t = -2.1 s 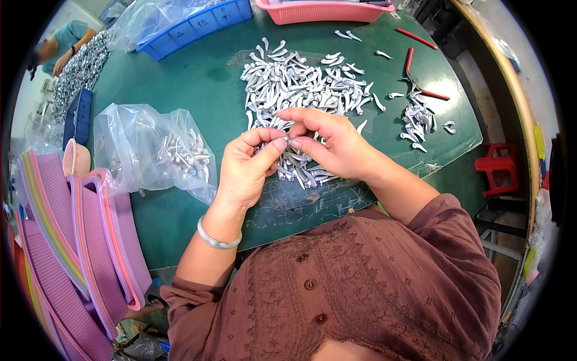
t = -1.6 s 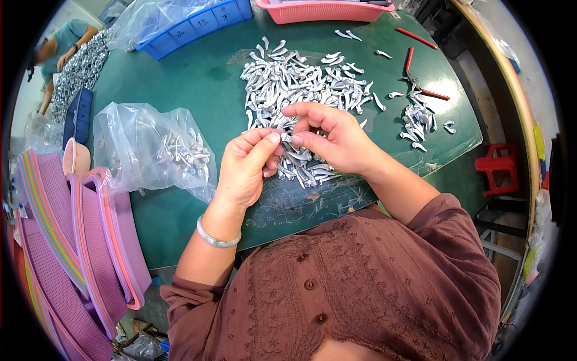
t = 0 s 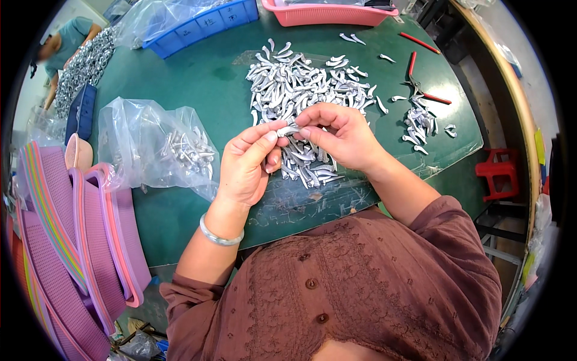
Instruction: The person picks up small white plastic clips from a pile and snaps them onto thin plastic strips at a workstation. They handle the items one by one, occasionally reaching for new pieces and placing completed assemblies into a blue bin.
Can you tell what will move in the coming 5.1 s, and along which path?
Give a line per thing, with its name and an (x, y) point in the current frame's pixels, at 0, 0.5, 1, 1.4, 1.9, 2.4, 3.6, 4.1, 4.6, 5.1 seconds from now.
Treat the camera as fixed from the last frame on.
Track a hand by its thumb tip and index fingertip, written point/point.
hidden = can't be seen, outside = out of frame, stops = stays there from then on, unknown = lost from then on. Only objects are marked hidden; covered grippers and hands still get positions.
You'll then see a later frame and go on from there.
right hand: (304, 133)/(299, 124) (308, 132)/(304, 121) (308, 134)/(304, 124) (305, 139)/(301, 128) (305, 142)/(299, 132) (304, 144)/(298, 134) (297, 154)/(296, 135) (300, 148)/(299, 131) (305, 142)/(298, 120) (304, 137)/(299, 118)

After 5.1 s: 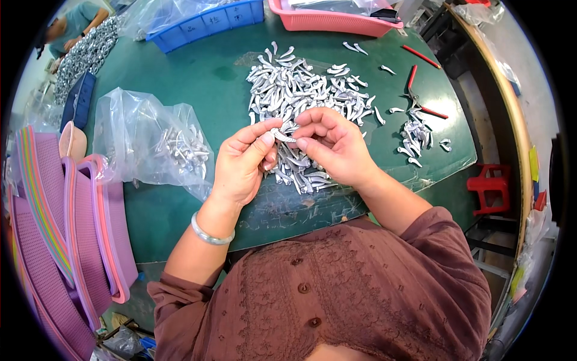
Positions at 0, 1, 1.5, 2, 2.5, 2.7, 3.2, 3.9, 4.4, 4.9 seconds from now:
curved silver-white clip: (283, 136) (286, 137) (286, 137) (287, 136) (253, 137) hidden hidden hidden hidden hidden
bunch of silver-white clips: hidden hidden hidden hidden (250, 146) (252, 149) hidden hidden (255, 154) (257, 158)
curved silver-white clip: hidden hidden hidden hidden hidden hidden (302, 131) (291, 134) (345, 127) (357, 133)
right hand: (302, 143)/(298, 123) (306, 138)/(300, 120) (307, 136)/(301, 119) (307, 134)/(301, 118) (308, 165)/(304, 156) (309, 168)/(306, 158) (303, 140)/(293, 122) (303, 127)/(300, 125) (355, 127)/(354, 125) (360, 154)/(359, 144)

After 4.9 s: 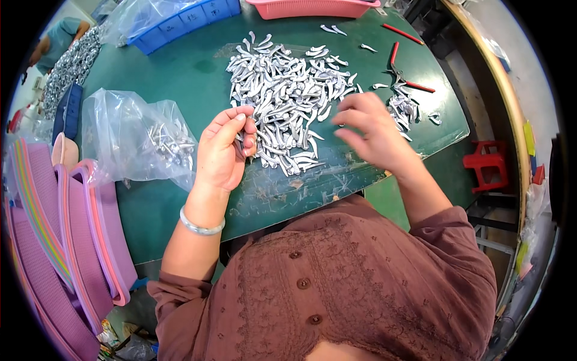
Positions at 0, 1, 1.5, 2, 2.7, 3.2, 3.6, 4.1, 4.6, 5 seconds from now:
curved silver-white clip: (338, 110) (360, 119) (370, 126) (378, 134) stops
curved silver-white clip: (312, 166) (312, 166) (312, 166) (309, 166) (296, 142) (381, 122) (384, 129) stops
left hand: (241, 116)/(250, 109) (240, 116)/(247, 110) (238, 116)/(247, 109) (239, 115)/(246, 110) (272, 134)/(280, 131) unknown
right hand: (345, 132)/(342, 121) (368, 121)/(368, 115) (377, 139)/(375, 133) (327, 168)/(325, 162) (309, 143)/(306, 145) (387, 123)/(387, 117) (325, 156)/(320, 152) (325, 167)/(320, 161) (322, 168)/(316, 162) (308, 136)/(299, 143)

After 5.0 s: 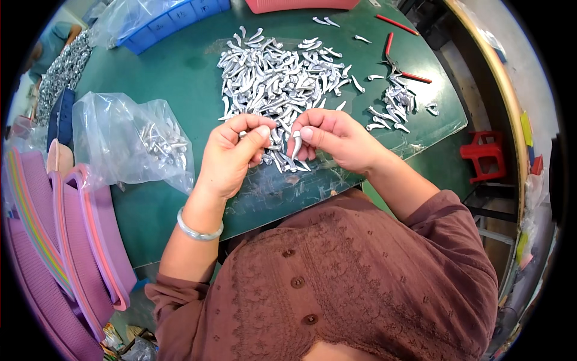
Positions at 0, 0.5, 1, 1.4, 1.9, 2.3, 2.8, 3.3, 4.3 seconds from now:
bunch of silver-white clips: hidden (252, 144) (249, 143) (249, 143) (246, 141) (239, 136) (241, 139) (240, 138) hidden
curved silver-white clip: (297, 144) (281, 138) (279, 137) (278, 134) (280, 132) (278, 125) (278, 127) (278, 129) hidden
left hand: (264, 129)/(272, 124) (286, 146)/(283, 129) (282, 145)/(275, 129) (282, 145)/(275, 128) (275, 139)/(276, 126) (268, 134)/(265, 123) (270, 136)/(269, 116) (267, 134)/(269, 118) unknown
right hand: (303, 130)/(294, 137) (288, 132)/(282, 141) (290, 139)/(275, 137) (290, 134)/(276, 116) (291, 126)/(279, 115) (301, 116)/(287, 108) (297, 126)/(289, 105) (302, 124)/(291, 104) unknown

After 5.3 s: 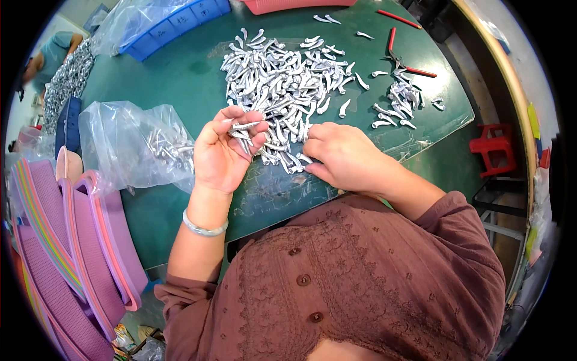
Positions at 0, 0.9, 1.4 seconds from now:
bunch of silver-white clips: (242, 138) (268, 152) hidden
curved silver-white clip: (305, 159) (295, 146) (294, 136)
left hand: (229, 119)/(238, 112) (295, 158)/(292, 146) (280, 138)/(282, 135)
right hand: (315, 166)/(316, 156) (309, 150)/(313, 143) (312, 136)/(300, 128)

